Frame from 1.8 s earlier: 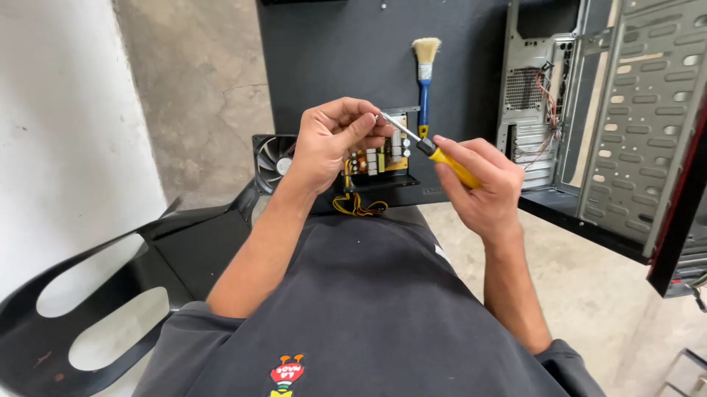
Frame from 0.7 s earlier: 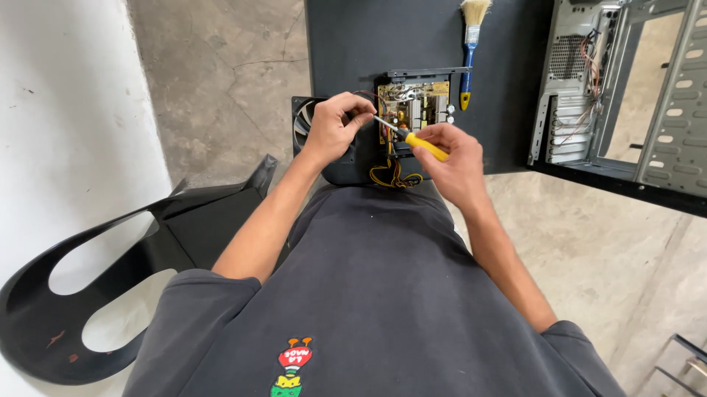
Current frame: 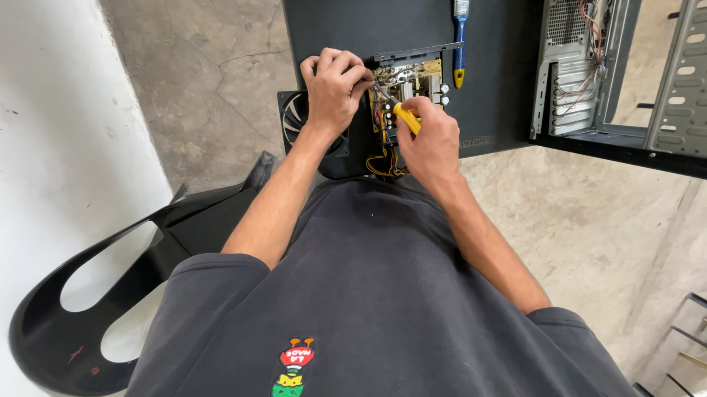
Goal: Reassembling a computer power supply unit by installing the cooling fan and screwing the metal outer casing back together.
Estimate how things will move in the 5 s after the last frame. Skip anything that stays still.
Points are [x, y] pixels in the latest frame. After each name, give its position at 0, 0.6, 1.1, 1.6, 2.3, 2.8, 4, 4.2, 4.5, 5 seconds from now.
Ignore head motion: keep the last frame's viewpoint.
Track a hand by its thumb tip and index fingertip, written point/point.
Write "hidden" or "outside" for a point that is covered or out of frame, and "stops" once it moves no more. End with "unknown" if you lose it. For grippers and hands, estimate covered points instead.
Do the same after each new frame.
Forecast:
yellow-handled screwdriver: [400, 110] [388, 98] [385, 83] [382, 78] [375, 70] [382, 71] [404, 86] stops
left hand: [369, 77]/[366, 80] [354, 92]/[365, 86] [353, 90]/[365, 82] [351, 89]/[362, 80] [373, 82]/[369, 67] [359, 76]/[364, 74] [361, 77]/[362, 59] [364, 77]/[365, 57] [363, 76]/[366, 58] [365, 71]/[374, 49]
right hand: [400, 118]/[403, 108] [391, 108]/[392, 96] [386, 86]/[397, 87] [392, 78]/[400, 82] [390, 70]/[388, 62] [385, 73]/[399, 65] [406, 88]/[421, 80] [400, 90]/[416, 83] stops

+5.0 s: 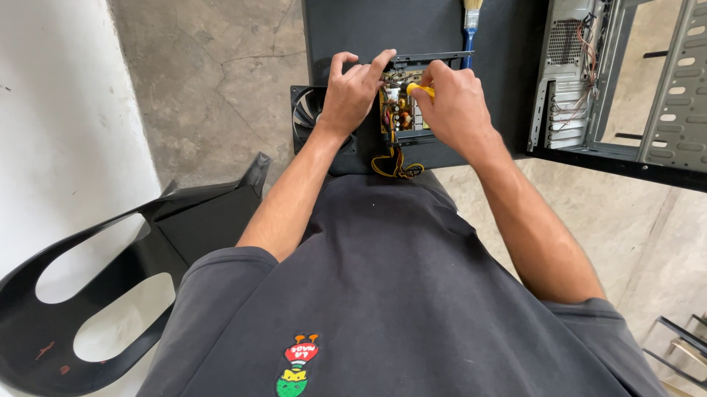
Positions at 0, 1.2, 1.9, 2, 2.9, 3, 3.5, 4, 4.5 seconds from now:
yellow-handled screwdriver: [412, 89] [400, 80] [394, 75] [391, 72] [390, 66] [391, 68] [400, 69] [393, 68] [394, 72]
left hand: [379, 73]/[391, 51] [379, 83]/[362, 32] [396, 77]/[399, 31] [388, 70]/[401, 28] [401, 73]/[408, 32] [398, 79]/[414, 11] [412, 76]/[418, 41] [392, 73]/[428, 21] [396, 74]/[426, 20]
right hand: [413, 89]/[428, 87] [402, 79]/[418, 82] [410, 72]/[410, 63] [406, 73]/[404, 49] [412, 63]/[406, 56] [391, 71]/[398, 43] [399, 74]/[411, 39] [393, 66]/[413, 60] [413, 59]/[408, 41]

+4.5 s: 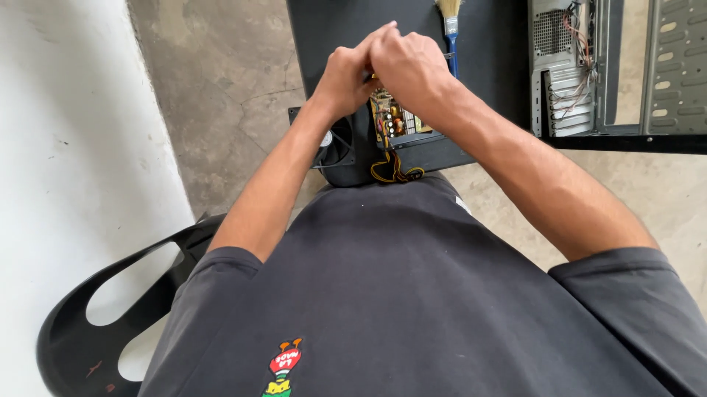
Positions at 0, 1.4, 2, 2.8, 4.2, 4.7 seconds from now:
yellow-handled screwdriver: [374, 77] hidden hidden [509, 130] [580, 84] [553, 102]
small silver screw: hidden hidden hidden hidden [507, 47] [503, 66]
left hand: [376, 79]/[394, 25] [380, 72]/[387, 56] [381, 90]/[383, 61] outside [501, 47]/[506, 36] [502, 69]/[506, 53]
right hand: [392, 63]/[386, 48] [366, 76]/[389, 64] [383, 79]/[387, 76] [534, 139]/[536, 137] [624, 109]/[625, 100] [594, 117]/[588, 114]

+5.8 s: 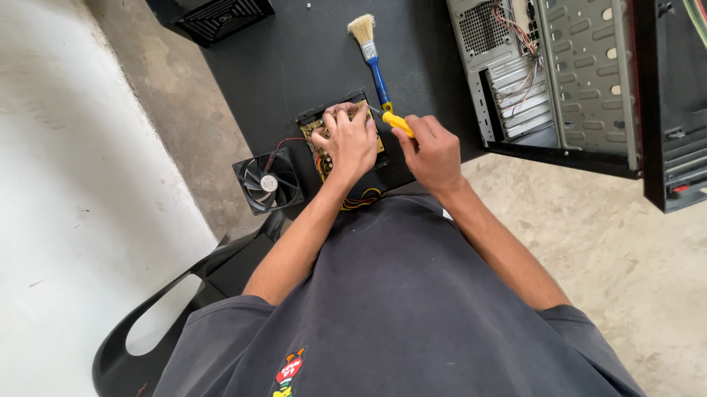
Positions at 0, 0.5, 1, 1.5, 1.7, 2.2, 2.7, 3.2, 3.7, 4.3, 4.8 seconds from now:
yellow-handled screwdriver: [390, 118] [385, 110] [376, 102] [364, 88] [361, 95] [365, 103] [361, 99] [364, 102] [361, 98] [361, 102] [368, 97]
left hand: [367, 120]/[365, 107] [364, 124]/[364, 109] [369, 125]/[365, 107] [364, 99]/[352, 60] [365, 102]/[360, 48] [373, 104]/[375, 82] [373, 99]/[362, 108] [367, 100]/[364, 42] [375, 99]/[363, 46] [362, 101]/[371, 51] [371, 103]/[366, 47]
right hand: [394, 130]/[404, 121] [388, 121]/[396, 112] [378, 103]/[386, 96] [351, 84]/[380, 89] [374, 90]/[354, 85] [358, 86]/[380, 76] [375, 95]/[367, 76] [359, 89]/[382, 80] [382, 82]/[363, 45] [382, 91]/[380, 77] [389, 89]/[381, 78]

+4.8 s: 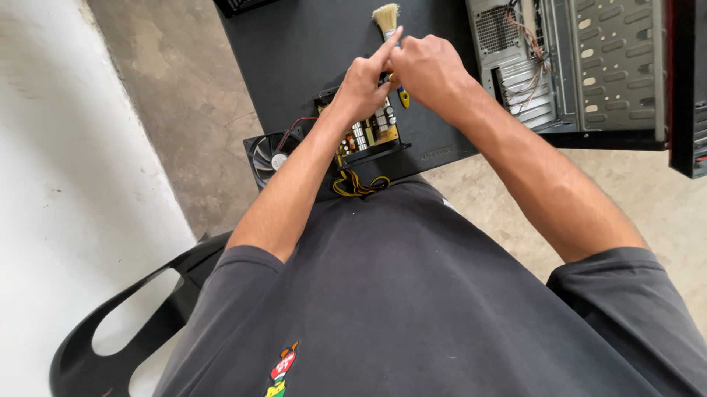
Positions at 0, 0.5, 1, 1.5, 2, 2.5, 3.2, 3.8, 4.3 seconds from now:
yellow-handled screwdriver: [392, 78] [408, 102] [428, 130] [481, 87] [486, 102] [484, 118] [474, 140] [470, 141] [446, 143]
small silver screw: outside outside [371, 5] [425, 29] [425, 65] [426, 88] [426, 122] [430, 120] hidden
left hand: [394, 84]/[399, 25] [385, 86]/[409, 57] [332, 5]/outside [419, 34]/[422, 34] [415, 64]/[423, 62] [418, 85]/[423, 86] [424, 118]/[425, 118] [429, 119]/[424, 118] [406, 120]/[407, 134]
right hand: [412, 72]/[405, 62] [403, 83]/[400, 87] [437, 140]/[445, 133] [503, 110]/[507, 98] [509, 120]/[510, 106] [507, 134]/[509, 121] [496, 150]/[498, 140] [486, 151]/[489, 142] [460, 148]/[463, 143]

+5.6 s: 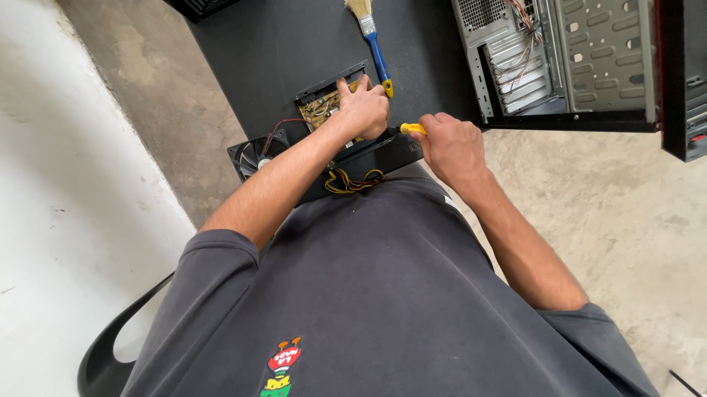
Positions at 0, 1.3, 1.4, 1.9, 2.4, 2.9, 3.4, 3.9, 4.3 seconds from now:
yellow-handled screwdriver: [408, 129] [384, 121] [382, 127] [389, 128] [379, 126] [381, 124] [386, 127] [389, 131] [388, 133]
left hand: [379, 117]/[378, 116] [401, 127]/[392, 122] [400, 133]/[392, 121] [398, 126]/[398, 91] [391, 128]/[397, 81] [390, 121]/[406, 91] [400, 128]/[400, 80] [395, 129]/[404, 87] [398, 129]/[401, 88]
right hand: [414, 132]/[430, 134] [394, 116]/[400, 110] [396, 117]/[401, 109] [400, 109]/[411, 110] [406, 117]/[397, 114] [391, 116]/[412, 122] [405, 118]/[389, 89] [411, 118]/[409, 117] [402, 121]/[409, 125]

